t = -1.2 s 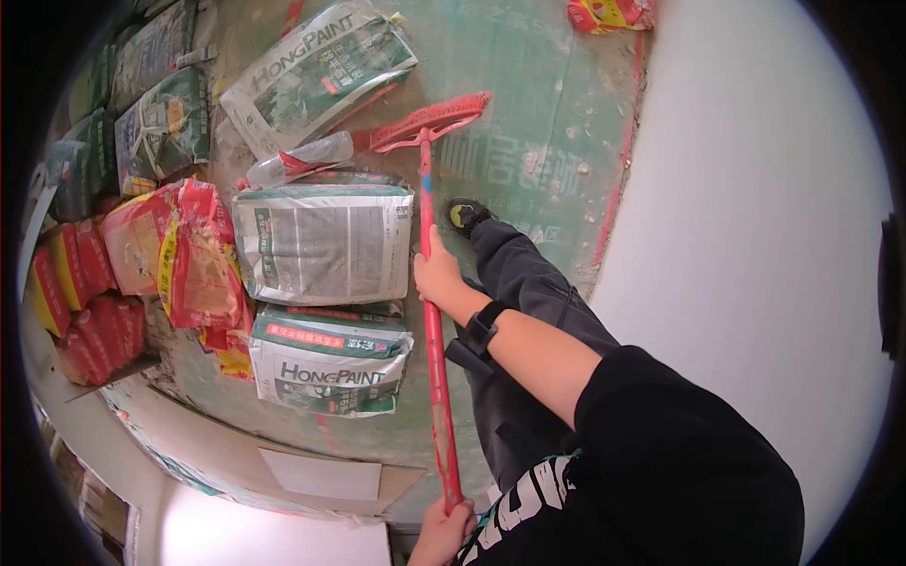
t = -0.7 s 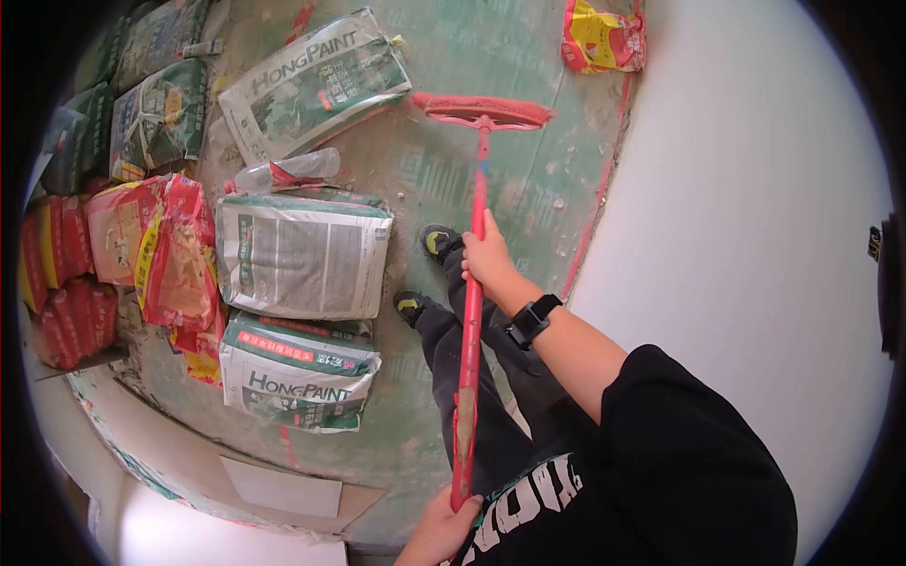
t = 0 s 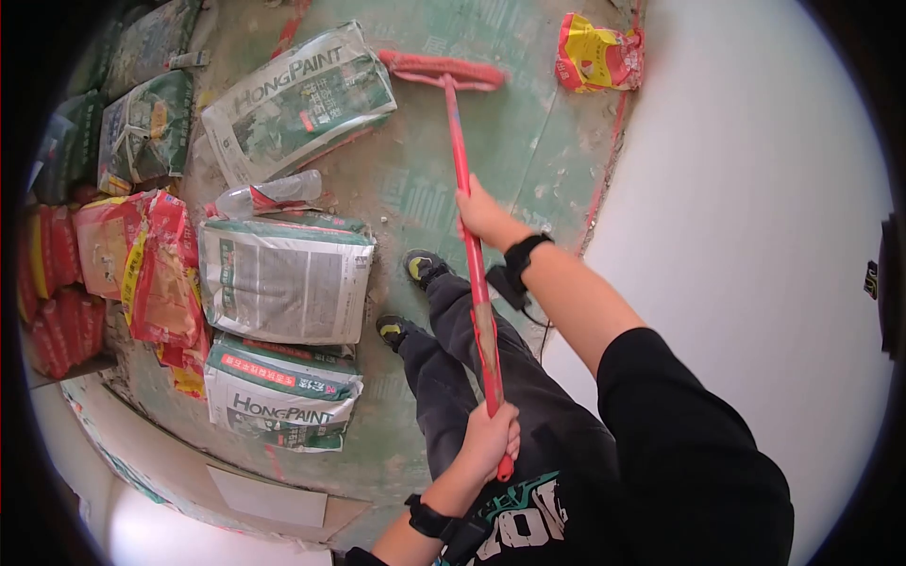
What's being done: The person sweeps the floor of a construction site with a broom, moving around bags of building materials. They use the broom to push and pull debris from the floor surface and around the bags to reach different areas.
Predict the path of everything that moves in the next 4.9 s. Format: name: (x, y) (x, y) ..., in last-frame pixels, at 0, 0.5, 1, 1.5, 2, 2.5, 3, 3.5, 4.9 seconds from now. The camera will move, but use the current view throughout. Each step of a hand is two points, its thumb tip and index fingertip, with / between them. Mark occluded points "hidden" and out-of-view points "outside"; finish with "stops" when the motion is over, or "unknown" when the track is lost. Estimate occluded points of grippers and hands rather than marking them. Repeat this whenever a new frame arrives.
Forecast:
red long-handled broom: (467, 219) (400, 325) (381, 366) (431, 335) (420, 303) (455, 286) (422, 348) (392, 354) (271, 394)
left hand: (517, 408)/(509, 415) (411, 541)/(404, 540) (414, 564)/(410, 565) (431, 533)/(425, 536) outside (452, 544)/(446, 543) (437, 554)/(431, 554) (399, 533)/(393, 531) outside
right hand: (457, 192)/(459, 189) (386, 339)/(410, 318) (358, 375)/(376, 348) (407, 345)/(429, 324) (386, 345)/(407, 323) (423, 315)/(445, 297) (408, 360)/(426, 337) (385, 338)/(406, 317) (455, 476)/(439, 431)

